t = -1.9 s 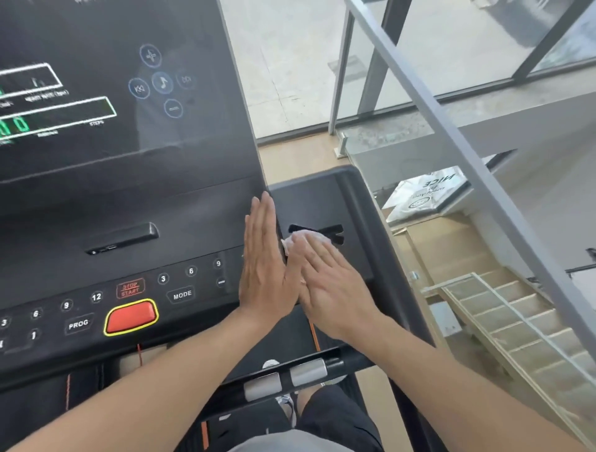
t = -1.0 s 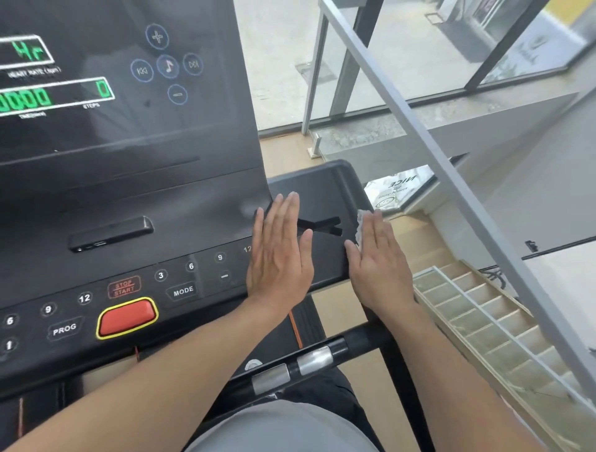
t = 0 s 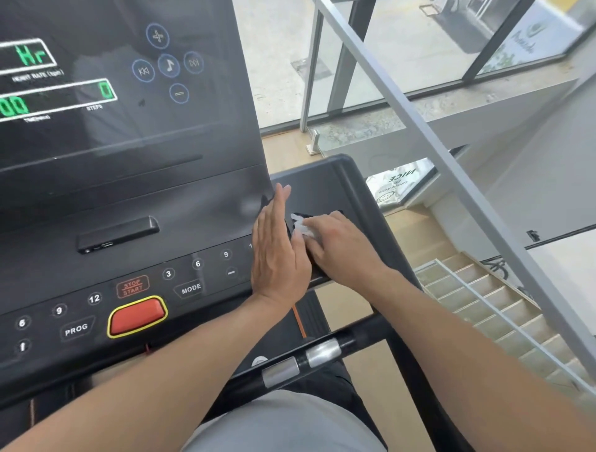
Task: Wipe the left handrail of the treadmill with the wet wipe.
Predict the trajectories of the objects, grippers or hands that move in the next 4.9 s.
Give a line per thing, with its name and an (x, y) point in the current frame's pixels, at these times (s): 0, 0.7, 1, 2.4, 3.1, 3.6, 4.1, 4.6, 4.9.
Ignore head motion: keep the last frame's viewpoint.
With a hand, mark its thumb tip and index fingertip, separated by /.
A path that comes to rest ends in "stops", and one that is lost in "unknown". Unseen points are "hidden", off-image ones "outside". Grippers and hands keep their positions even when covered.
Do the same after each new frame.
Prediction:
white wet wipe: (303, 226) (395, 184) (360, 194) (408, 272) outside (444, 408) (367, 290) (375, 285) (423, 341)
left hand: (290, 235)/(276, 185) (320, 238)/(316, 203) (335, 244)/(322, 219) (351, 279)/(331, 232) outside/(457, 450) (402, 443)/(399, 400) (321, 328)/(311, 331) (314, 331)/(313, 346) (315, 330)/(316, 345)
right hand: (307, 234)/(304, 227) (389, 200)/(395, 177) (342, 216)/(358, 188) (405, 265)/(393, 284) outside outside/(441, 405) (380, 304)/(378, 301) (390, 309)/(369, 287) (420, 354)/(429, 314)

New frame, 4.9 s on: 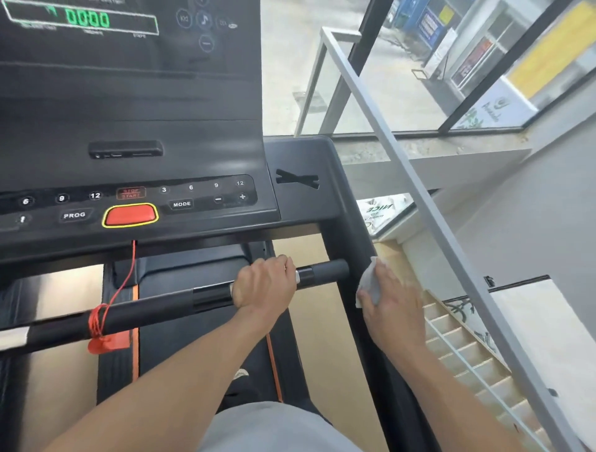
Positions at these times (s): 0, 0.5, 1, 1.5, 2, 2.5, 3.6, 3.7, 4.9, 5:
white wet wipe: (369, 282) (369, 337) (376, 387) (383, 394) outside (421, 401) (409, 334) (412, 359) outside outside
left hand: (282, 259)/(280, 277) (280, 275)/(278, 288) (284, 266)/(277, 284) (318, 372)/(324, 345) outside (402, 434)/(393, 389) (404, 352)/(359, 308) (405, 357)/(363, 314) outside outside
right hand: (364, 292)/(376, 262) (372, 391)/(356, 360) (390, 413)/(385, 417) (396, 437)/(392, 438) outside (418, 407)/(423, 379) (411, 331)/(390, 335) (416, 364)/(403, 362) outside outside/(395, 415)

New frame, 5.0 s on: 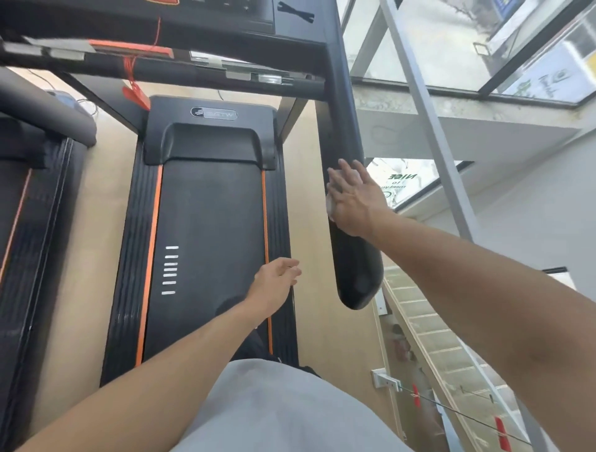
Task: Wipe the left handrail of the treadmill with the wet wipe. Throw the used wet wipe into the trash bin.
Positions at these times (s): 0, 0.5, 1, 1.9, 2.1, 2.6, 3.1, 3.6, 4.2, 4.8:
white wet wipe: (331, 205) (344, 252) (372, 276) (341, 410) outside outside outside outside outside outside
left hand: (296, 266)/(300, 262) (326, 245)/(334, 237) (370, 250)/(387, 250) (354, 380)/(361, 365) outside outside outside outside outside outside
right hand: (334, 200)/(333, 179) (348, 267)/(343, 236) (360, 274)/(382, 263) (349, 405)/(346, 403) outside outside outside outside outside outside

